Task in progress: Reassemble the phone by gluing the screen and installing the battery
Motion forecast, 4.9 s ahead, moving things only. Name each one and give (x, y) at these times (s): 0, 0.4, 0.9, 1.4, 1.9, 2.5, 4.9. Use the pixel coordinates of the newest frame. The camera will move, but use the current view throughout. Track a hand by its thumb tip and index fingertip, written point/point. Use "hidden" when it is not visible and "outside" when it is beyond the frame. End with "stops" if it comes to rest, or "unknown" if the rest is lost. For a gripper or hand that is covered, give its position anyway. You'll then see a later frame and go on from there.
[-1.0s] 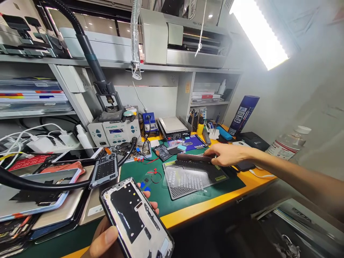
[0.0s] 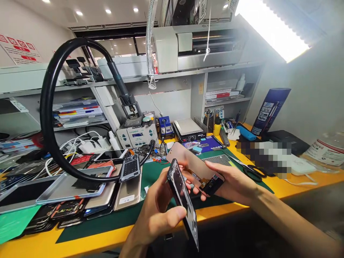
phone body with exposed midframe: (183, 204) (186, 211) (178, 214) (168, 204) (165, 215) (165, 218) (166, 220)
black phone screen with copper backing: (195, 169) (195, 171) (202, 159) (186, 172) (181, 199) (172, 208) (170, 214)
left hand: (188, 214)/(187, 167) (189, 229)/(190, 176) (170, 229)/(172, 181) (159, 215)/(161, 175) (167, 220)/(169, 188) (163, 225)/(163, 182) outside/(167, 185)
right hand: (204, 161)/(186, 170) (204, 162)/(188, 171) (209, 164)/(197, 160) (204, 202)/(191, 170) (193, 217)/(184, 178) (190, 227)/(180, 191) unknown

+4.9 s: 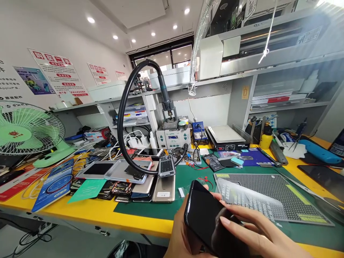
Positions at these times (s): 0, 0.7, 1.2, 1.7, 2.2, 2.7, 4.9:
phone body with exposed midframe: (211, 226) (213, 228) (211, 230) (210, 225) (204, 215) (206, 220) (207, 239)
black phone screen with copper backing: (214, 222) (216, 224) (215, 225) (214, 220) (205, 211) (206, 217) (207, 237)
left hand: outside/(208, 191) outside/(210, 199) outside/(217, 199) (217, 244)/(212, 194) (182, 193)/(196, 179) (182, 197)/(195, 177) (188, 226)/(213, 196)

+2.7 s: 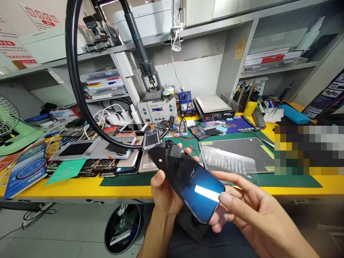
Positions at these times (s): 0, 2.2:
phone body with exposed midframe: (187, 183) (187, 199)
black phone screen with copper backing: (187, 181) (187, 197)
left hand: (163, 167)/(178, 146) (167, 192)/(194, 162)
right hand: (216, 186)/(207, 176) (217, 218)/(210, 251)

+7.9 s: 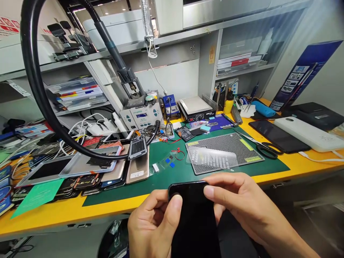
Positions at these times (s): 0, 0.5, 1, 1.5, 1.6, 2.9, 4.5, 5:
phone body with exposed midframe: (193, 226) (193, 225) (194, 224) (195, 219) (192, 219) (188, 199) (189, 200) (197, 201)
black phone screen with copper backing: (194, 226) (193, 225) (195, 224) (195, 218) (192, 217) (190, 197) (192, 195) (200, 196)
left hand: (185, 193)/(183, 206) (183, 193)/(182, 204) (185, 192)/(182, 204) (180, 199)/(181, 190) (177, 196)/(177, 189) (177, 180)/(176, 177) (163, 174)/(166, 159) (158, 168)/(165, 155)
right hand: (201, 191)/(195, 185) (200, 196)/(193, 187) (199, 194)/(200, 203) (198, 173)/(196, 184) (199, 169)/(194, 180) (193, 206)/(194, 172) unknown

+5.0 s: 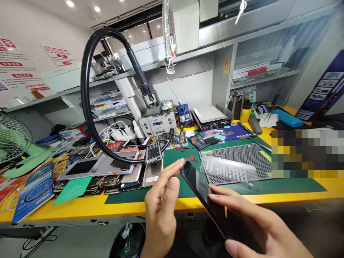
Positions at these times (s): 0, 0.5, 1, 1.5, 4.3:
phone body with exposed midframe: (212, 212) (204, 200) (201, 195) (197, 200) (201, 192)
black phone screen with copper backing: (216, 207) (206, 194) (201, 189) (197, 194) (202, 187)
left hand: (176, 174)/(182, 163) (186, 180)/(187, 173) (186, 185)/(180, 174) (192, 199)/(180, 176) unknown
right hand: (221, 237)/(211, 199) (223, 221)/(207, 195) (236, 210)/(220, 201) (235, 219)/(215, 208) (216, 211)/(207, 204)

